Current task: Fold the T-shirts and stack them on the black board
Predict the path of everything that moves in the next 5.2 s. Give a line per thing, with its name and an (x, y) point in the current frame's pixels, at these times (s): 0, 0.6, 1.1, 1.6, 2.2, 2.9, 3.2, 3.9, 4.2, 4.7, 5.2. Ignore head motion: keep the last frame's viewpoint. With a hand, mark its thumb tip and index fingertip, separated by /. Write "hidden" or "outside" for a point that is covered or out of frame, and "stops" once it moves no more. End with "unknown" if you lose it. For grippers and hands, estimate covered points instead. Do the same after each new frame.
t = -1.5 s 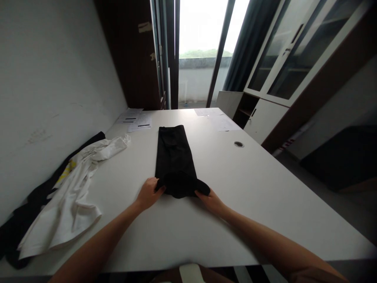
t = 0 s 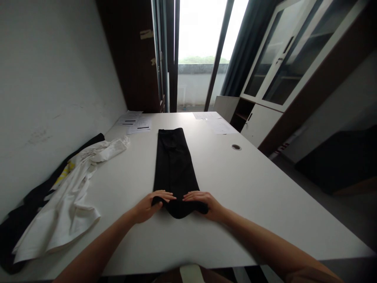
black T-shirt: (176, 173) (175, 173) (174, 206) (173, 188) (173, 168) (174, 171) stops
right hand: (193, 212)/(185, 204) (193, 217)/(181, 201) (202, 237)/(201, 246) (185, 164)/(183, 166) (180, 147)/(180, 148) (185, 147)/(186, 150) (180, 147)/(179, 142) (172, 155)/(175, 147) (173, 155)/(174, 148) (165, 163)/(164, 156) (166, 164)/(164, 156)

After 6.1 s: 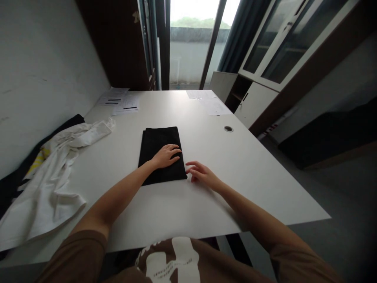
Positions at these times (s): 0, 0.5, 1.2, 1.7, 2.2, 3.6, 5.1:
left hand: (180, 157)/(183, 152) (180, 166)/(183, 154) (174, 157)/(178, 153) (171, 170)/(172, 158) (155, 177)/(156, 163) (152, 137)/(149, 131) (139, 152)/(142, 147)
right hand: (192, 172)/(188, 167) (189, 184)/(183, 178) (171, 196)/(166, 178) (179, 181)/(173, 174) (171, 180)/(170, 164) (168, 140)/(170, 132) (174, 147)/(173, 138)

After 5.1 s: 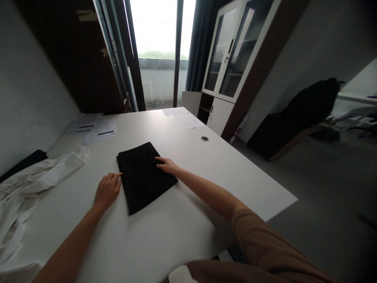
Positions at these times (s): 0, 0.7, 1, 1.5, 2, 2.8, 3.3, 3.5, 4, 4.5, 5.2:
black T-shirt: (145, 175) (191, 146) (200, 144) (206, 142) (211, 142) stops
white T-shirt: (21, 197) (21, 197) (21, 197) (21, 197) (21, 197) outside (3, 215) (13, 215) (110, 208) (139, 205) (138, 203)
left hand: (119, 180)/(122, 174) (121, 180)/(124, 174) (122, 179)/(125, 174) (123, 180)/(126, 174) (122, 180)/(126, 175) (49, 198)/(36, 197) (24, 206)/(26, 204) (32, 204)/(38, 206) (146, 183)/(144, 188) (128, 175)/(129, 170) (128, 178)/(128, 182)
right hand: (157, 166)/(154, 157) (200, 142)/(194, 137) (211, 140)/(206, 135) (207, 140)/(206, 137) (199, 148)/(196, 144) (174, 159)/(171, 156) (166, 158)/(164, 156) (163, 159)/(162, 157) (160, 161)/(159, 157) (152, 164)/(153, 153) (170, 151)/(170, 151)

